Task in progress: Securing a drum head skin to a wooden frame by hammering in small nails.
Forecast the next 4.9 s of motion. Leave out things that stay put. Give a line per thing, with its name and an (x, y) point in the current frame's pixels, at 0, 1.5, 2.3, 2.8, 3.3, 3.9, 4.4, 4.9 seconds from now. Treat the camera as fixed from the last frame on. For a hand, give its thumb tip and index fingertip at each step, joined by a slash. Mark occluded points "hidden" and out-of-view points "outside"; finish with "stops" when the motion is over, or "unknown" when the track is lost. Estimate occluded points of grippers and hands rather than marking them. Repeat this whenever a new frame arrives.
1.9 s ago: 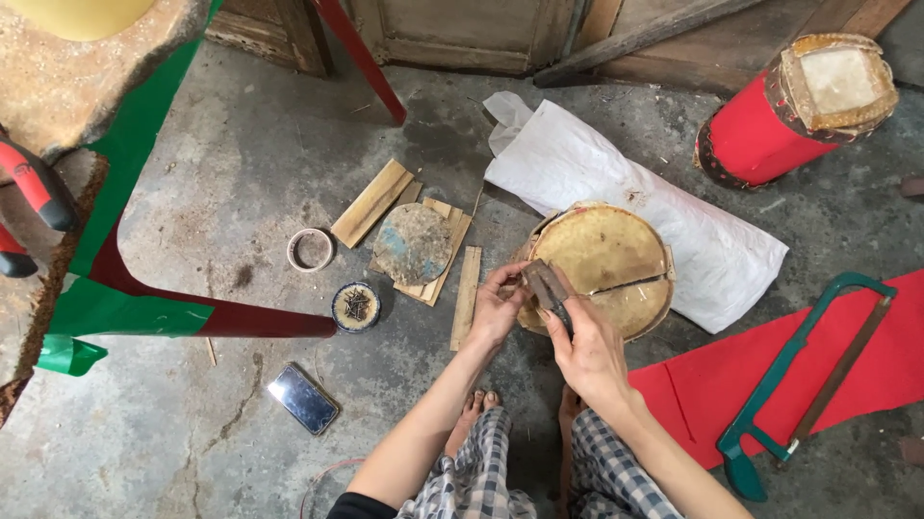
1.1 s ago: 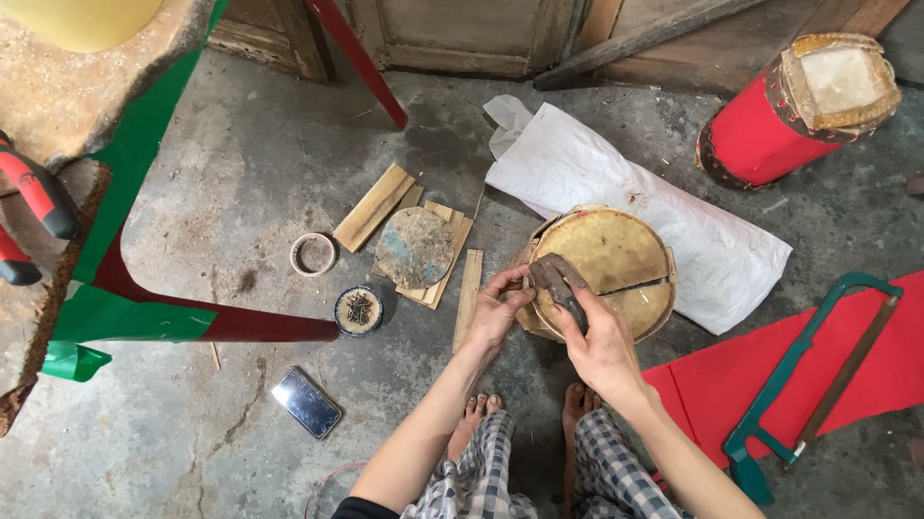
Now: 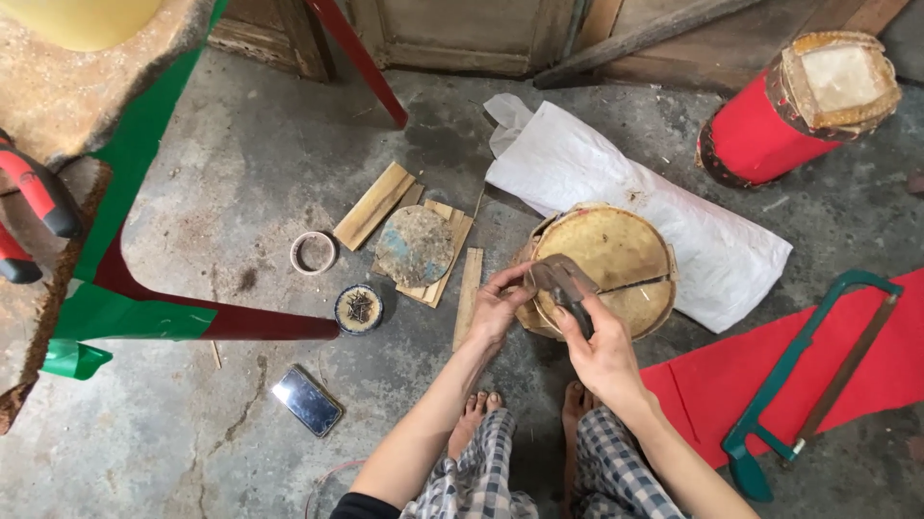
rusty metal hammering tool with dark handle: (564, 288) (554, 288) (547, 295) (545, 298) (571, 286) (560, 291) stops
right hand: (553, 313)/(556, 296) (557, 312)/(553, 270) (549, 322)/(554, 275) (544, 321)/(553, 280) (559, 310)/(570, 279) (553, 314)/(558, 285) (551, 316)/(556, 288) (560, 313)/(569, 285)

